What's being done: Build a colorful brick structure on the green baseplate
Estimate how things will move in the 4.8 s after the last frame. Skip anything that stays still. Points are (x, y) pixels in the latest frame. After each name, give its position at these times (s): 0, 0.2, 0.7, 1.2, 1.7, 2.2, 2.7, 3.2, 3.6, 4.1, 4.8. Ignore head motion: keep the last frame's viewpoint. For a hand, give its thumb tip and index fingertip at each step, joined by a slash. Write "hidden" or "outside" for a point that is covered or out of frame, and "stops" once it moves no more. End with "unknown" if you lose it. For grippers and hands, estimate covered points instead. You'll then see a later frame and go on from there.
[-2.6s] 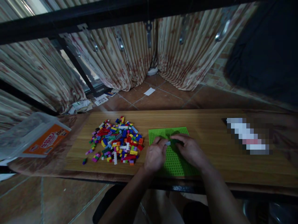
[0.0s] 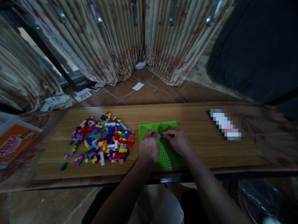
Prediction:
gray brick: (159, 136) (158, 135) (158, 134) (156, 135) (157, 135) (158, 135) (151, 131) (158, 134) (157, 133) stops
left hand: (154, 140)/(158, 139) (155, 138)/(158, 138) (156, 137)/(159, 138) (155, 138)/(159, 137) (155, 136)/(158, 135) (156, 138)/(159, 135) (149, 134)/(151, 130) (155, 135)/(157, 136) (155, 136)/(159, 137) (154, 133)/(153, 135) (154, 133)/(153, 137)
right hand: (163, 134)/(161, 134) (163, 134)/(160, 134) (169, 128)/(167, 127) (160, 135)/(158, 134) (160, 134)/(159, 134) (166, 131)/(164, 130) (164, 134)/(161, 132) (164, 133)/(160, 133) (160, 133)/(161, 132) stops

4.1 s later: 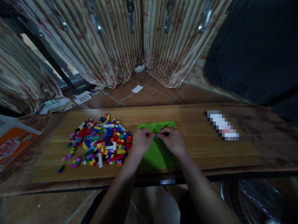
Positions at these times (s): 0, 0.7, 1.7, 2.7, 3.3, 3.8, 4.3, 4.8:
left hand: (153, 134)/(152, 137) (153, 134)/(152, 138) (159, 136)/(162, 134) (159, 140)/(161, 133) (150, 138)/(155, 127) (135, 129)/(139, 123) (108, 125)/(107, 120) (97, 128)/(98, 124)
right hand: (158, 134)/(159, 133) (159, 134)/(158, 134) (165, 134)/(163, 134) (164, 133)/(162, 134) (168, 130)/(165, 128) (163, 134)/(159, 132) (161, 133)/(158, 132) (134, 142)/(131, 139)

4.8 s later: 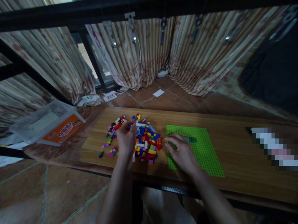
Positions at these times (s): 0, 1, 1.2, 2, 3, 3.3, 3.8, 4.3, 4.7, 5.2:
dark blue brick: (156, 137) (157, 135) (164, 136) (195, 138) (183, 142) stops
left hand: (137, 124)/(136, 121) (132, 133)/(133, 129) (135, 131)/(135, 127) (175, 142)/(177, 137) (179, 145)/(182, 138) (180, 146)/(184, 138) (178, 142)/(180, 135) (179, 138)/(177, 130) (183, 137)/(179, 131) (182, 138)/(179, 131)
right hand: (167, 143)/(163, 141) (156, 138)/(154, 134) (162, 138)/(161, 136) (198, 140)/(196, 136) (188, 145)/(185, 143) (188, 145)/(184, 143) (201, 139)/(197, 140) (208, 140)/(204, 141) (194, 144)/(191, 143) (187, 148)/(186, 146)

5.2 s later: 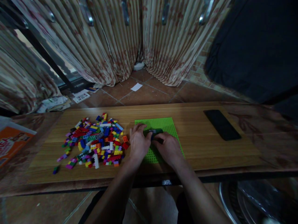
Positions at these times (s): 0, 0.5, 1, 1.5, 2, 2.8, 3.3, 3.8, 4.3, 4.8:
long white brick: (96, 161) (96, 161) (96, 161) (96, 161) (96, 161) (96, 161) (95, 161) (157, 131) (157, 134) (158, 134)
left hand: (149, 133)/(147, 126) (149, 133)/(148, 128) (150, 134)/(149, 129) (138, 126)/(141, 133) (124, 126)/(128, 138) (82, 139)/(87, 143) (83, 139)/(86, 144) (116, 137)/(121, 136) (146, 139)/(149, 132) (151, 143)/(154, 134)
right hand: (154, 141)/(153, 140) (152, 138)/(152, 140) (152, 139)/(152, 141) (162, 127)/(163, 135) (147, 132)/(148, 137) (96, 174)/(96, 165) (96, 163)/(92, 160) (159, 133)/(161, 131) (161, 133)/(161, 133) (162, 133)/(161, 134)

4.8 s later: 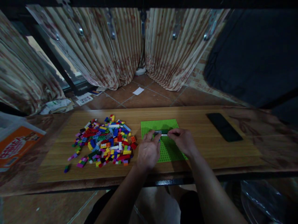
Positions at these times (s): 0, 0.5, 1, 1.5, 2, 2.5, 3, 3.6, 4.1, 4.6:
light blue brick: (127, 128) (127, 128) (127, 128) (127, 128) (127, 128) (127, 128) (127, 128) (127, 128) (126, 132) (135, 129)
left hand: (159, 143)/(161, 135) (158, 144)/(160, 135) (157, 144)/(160, 135) (158, 144)/(160, 136) (147, 132)/(150, 127) (110, 123)/(112, 122) (86, 129)/(87, 127) (83, 129)/(87, 128) (85, 130)/(89, 128) (123, 133)/(124, 126)
right hand: (169, 134)/(167, 135) (166, 131)/(167, 133) (168, 132)/(169, 133) (167, 132)/(168, 134) (174, 123)/(174, 128) (142, 144)/(141, 145) (127, 149)/(125, 146) (128, 130)/(129, 130) (126, 133)/(126, 134) (136, 130)/(136, 129)

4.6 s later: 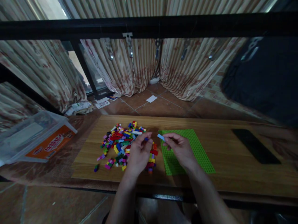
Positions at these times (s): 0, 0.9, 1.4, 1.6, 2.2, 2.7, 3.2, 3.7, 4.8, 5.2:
light blue brick: (161, 137) (188, 146) (184, 146) stops
small blue brick: hidden hidden hidden hidden hidden hidden hidden hidden (137, 149) (147, 144)
left hand: (153, 140)/(153, 134) (177, 144)/(177, 141) (178, 144)/(175, 140) (179, 144)/(175, 140) (179, 144)/(176, 141) (175, 142)/(173, 137) (159, 137)/(157, 134) (121, 133)/(120, 131) (124, 136)/(123, 135) (142, 141)/(142, 140)
right hand: (165, 138)/(163, 138) (194, 146)/(191, 147) (189, 145)/(187, 145) (188, 145)/(187, 145) (187, 145)/(190, 146) (200, 134)/(200, 138) (195, 147)/(194, 148) (185, 140)/(183, 141) (138, 152)/(136, 146) (146, 148)/(146, 142)

